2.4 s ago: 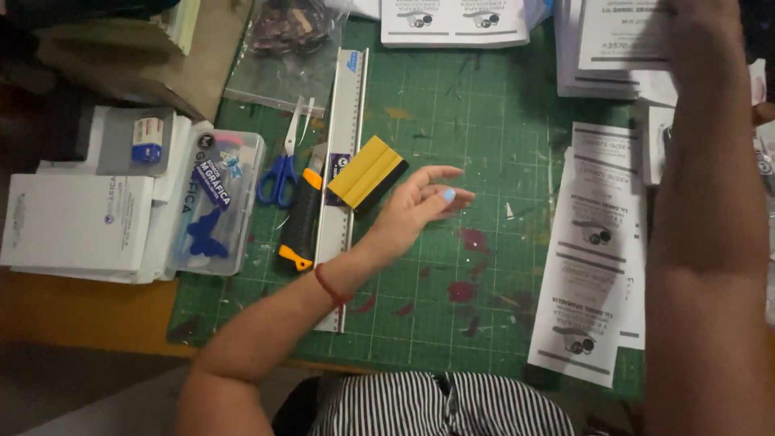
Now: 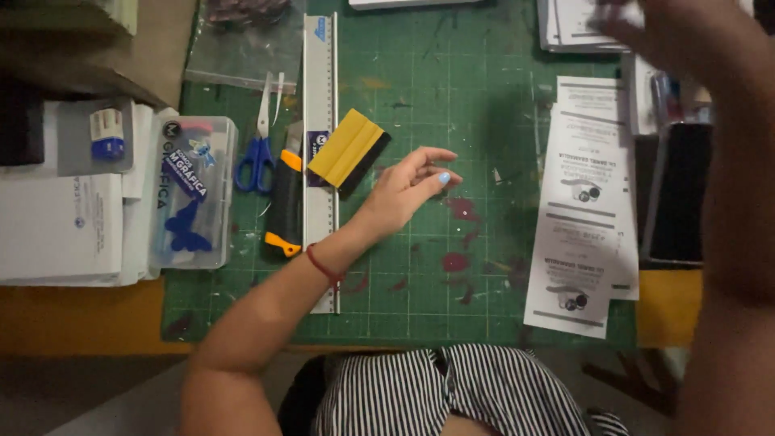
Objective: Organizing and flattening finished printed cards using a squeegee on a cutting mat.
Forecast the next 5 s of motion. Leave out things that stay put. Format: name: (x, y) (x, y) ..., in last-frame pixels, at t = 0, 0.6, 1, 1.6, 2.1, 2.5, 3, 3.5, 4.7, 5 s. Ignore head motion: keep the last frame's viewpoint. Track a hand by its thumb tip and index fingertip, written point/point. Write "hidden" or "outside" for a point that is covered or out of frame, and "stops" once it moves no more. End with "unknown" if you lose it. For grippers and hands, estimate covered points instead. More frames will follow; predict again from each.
white printed paper card: (579, 224) (577, 221) (573, 231) (537, 172) (493, 195) (488, 184) (493, 183) stops
left hand: (443, 177)/(455, 161) (449, 191)/(462, 170) (446, 204)/(458, 183) (421, 148)/(421, 145) (445, 169)/(456, 186) (442, 172)/(445, 134) (438, 163)/(447, 140) (436, 164)/(450, 153) stops
right hand: (601, 33)/(601, 17) (566, 233)/(566, 142) (561, 239)/(568, 165) (590, 143)/(594, 106) (543, 168)/(516, 135) (507, 186)/(533, 122) (510, 177)/(536, 140) (501, 178)/(528, 144) (510, 176)/(530, 141) (509, 176)/(531, 141)

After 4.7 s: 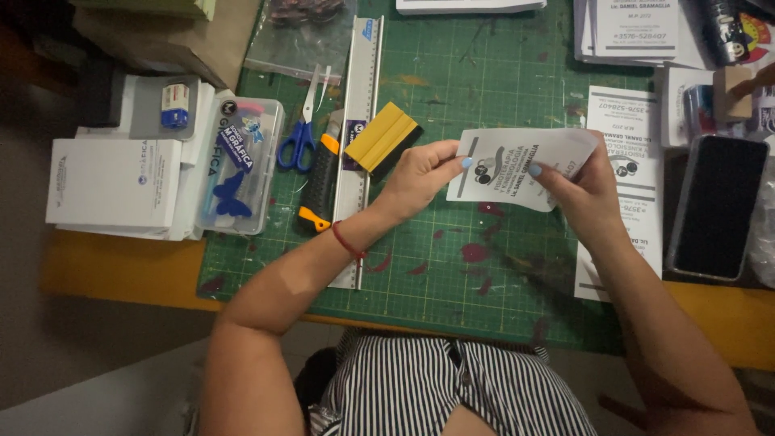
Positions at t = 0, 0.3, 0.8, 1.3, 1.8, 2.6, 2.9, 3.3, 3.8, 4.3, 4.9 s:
white printed paper card: (518, 167) (519, 167) (503, 155) (499, 145) (497, 138) (504, 174) (507, 172) (489, 133) (519, 111) (499, 99) (499, 99)
white printed paper card: (632, 193) (632, 193) (632, 193) (632, 193) (632, 193) (632, 193) (632, 193) (632, 193) (632, 193) (632, 193) (646, 184)
left hand: (465, 162)/(477, 153) (467, 163)/(479, 153) (452, 143)/(465, 133) (448, 134)/(461, 123) (442, 128)/(454, 115) (457, 154)/(471, 138) (458, 154)/(476, 145) (436, 129)/(450, 111) (418, 106)/(422, 81) (445, 139)/(462, 119) (446, 148)/(465, 127)
right hand: (536, 174)/(558, 142) (535, 174)/(559, 142) (547, 162)/(549, 153) (543, 168)/(534, 163) (539, 173)/(538, 191) (580, 145)/(568, 180) (581, 148)/(582, 179) (549, 175)/(540, 185) (570, 153)/(565, 169) (633, 134)/(626, 112) (590, 236)/(599, 150)

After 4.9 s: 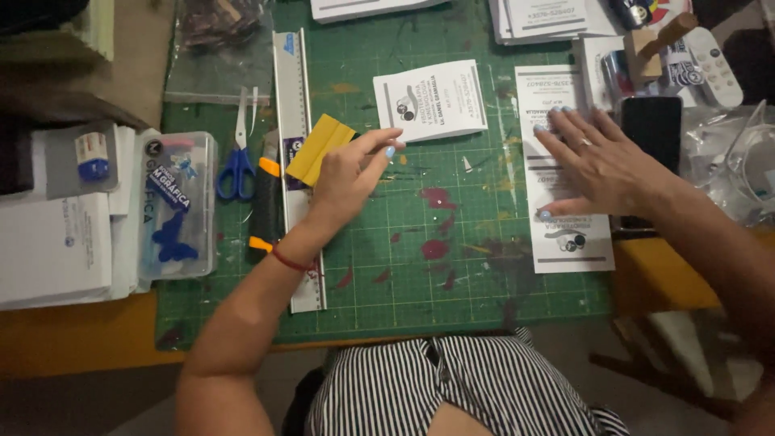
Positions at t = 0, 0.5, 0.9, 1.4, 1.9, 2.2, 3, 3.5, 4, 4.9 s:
white printed paper card: (559, 170) (561, 173) (561, 185) (543, 159) (425, 179) (412, 181) (427, 174) (424, 174) (409, 175) (406, 182)
left hand: (385, 154)/(400, 130) (392, 156)/(404, 133) (392, 157)/(404, 134) (389, 145)/(405, 122) (419, 172)/(418, 134) (404, 153)/(406, 127) (404, 162)/(412, 153) (411, 168)/(411, 158) (393, 147)/(395, 149) (397, 154)/(403, 160)
right hand: (542, 213)/(535, 129) (543, 216)/(542, 130) (549, 208)/(550, 144) (579, 115)/(617, 82) (495, 132)/(506, 117) (475, 166)/(485, 116) (487, 153)/(487, 136) (489, 130)/(491, 136) (471, 164)/(470, 137) (480, 142)/(480, 138)

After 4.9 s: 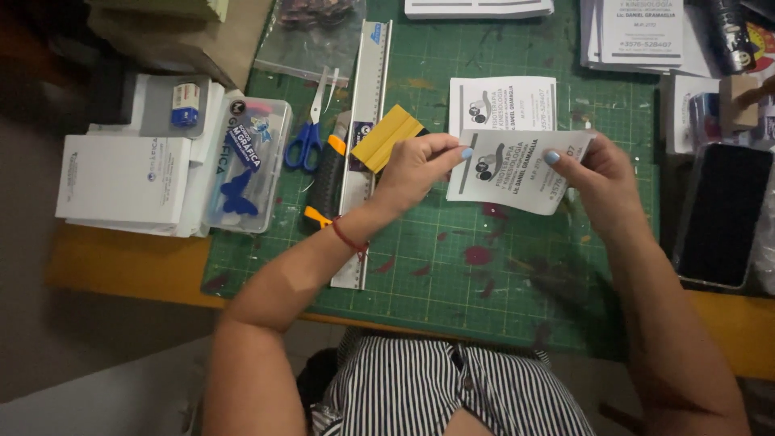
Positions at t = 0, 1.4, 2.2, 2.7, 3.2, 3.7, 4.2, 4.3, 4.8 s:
white printed paper card: (515, 170) (501, 162) (507, 155) (454, 281) (452, 277) (446, 234) (447, 255) (449, 257) (491, 111)
left hand: (467, 154)/(471, 161) (452, 138)/(454, 142) (442, 131)/(450, 137) (484, 229)/(492, 215) (484, 222)/(487, 222) (461, 181)/(463, 182) (476, 207)/(478, 211) (470, 200)/(473, 206) (415, 97)/(420, 93)
right hand: (551, 158)/(551, 154) (534, 174)/(534, 154) (557, 163)/(557, 168) (490, 258)/(485, 260) (491, 245)/(490, 260) (520, 225)/(513, 243) (500, 226)/(498, 228) (503, 228)/(497, 228) (557, 112)/(554, 129)

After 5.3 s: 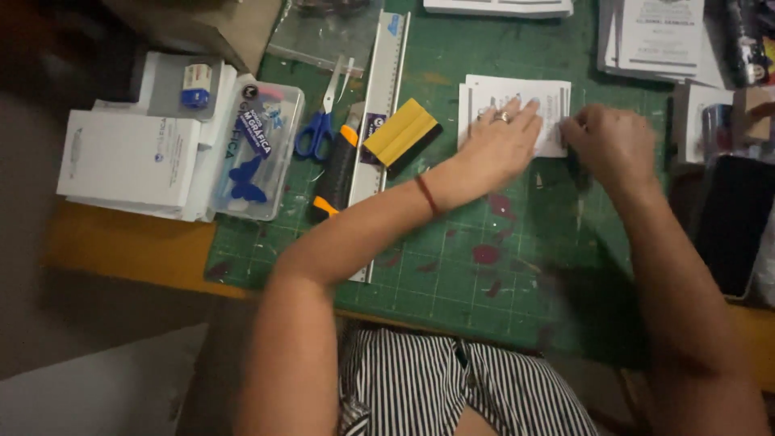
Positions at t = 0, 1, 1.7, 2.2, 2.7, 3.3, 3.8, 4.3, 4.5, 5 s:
yellow squeegee with black edge: (403, 133) (420, 116) (567, 118) (566, 85) (565, 95) (565, 137) (578, 156) (558, 117) (565, 84) (632, 104)
left hand: (533, 144)/(540, 117) (539, 157)/(549, 131) (530, 157)/(553, 125) (529, 157)/(551, 133) (529, 159)/(529, 114) stops
right hand: (566, 120)/(576, 136) (428, 117)/(437, 116) (580, 136)/(566, 109) (575, 101)/(565, 78) (573, 94)/(570, 89) (579, 130)/(574, 135) (588, 161)/(582, 155) (568, 135)/(559, 113) (568, 98)/(564, 77) (635, 98)/(669, 91)

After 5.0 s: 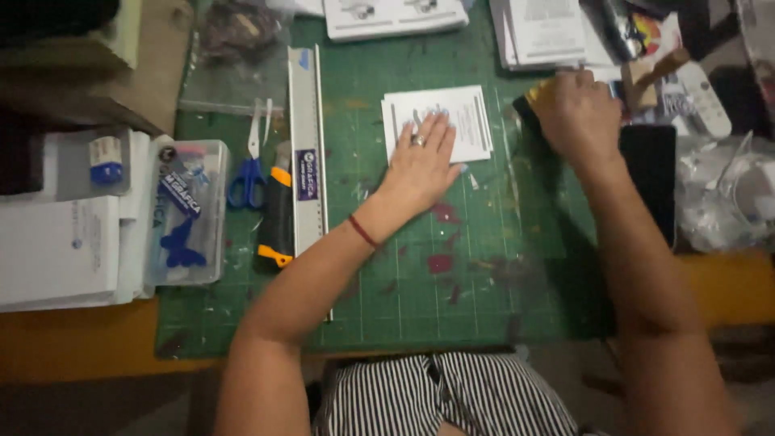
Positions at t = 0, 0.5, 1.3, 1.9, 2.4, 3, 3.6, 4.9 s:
white printed paper card: (387, 130) (387, 130) (387, 130) (537, 40) (559, 15) (529, 24) (545, 24) (545, 24)
white printed paper card: (436, 124) (436, 124) (453, 124) (545, 34) (562, 8) (531, 18) (547, 20) (547, 20)
yellow squeegee with black edge: (536, 102) (558, 115) stops
left hand: (464, 167)/(453, 124) (465, 167)/(457, 124) (465, 163)/(454, 112) (474, 163)/(459, 103) (469, 169)/(457, 113) (472, 179)/(475, 120) (458, 171)/(437, 85) (475, 318)/(451, 185)
right hand: (539, 94)/(566, 83) (462, 88)/(479, 99) (474, 84)/(483, 62) (589, 28)/(580, 17) outside outside outside (484, 279)/(485, 188)

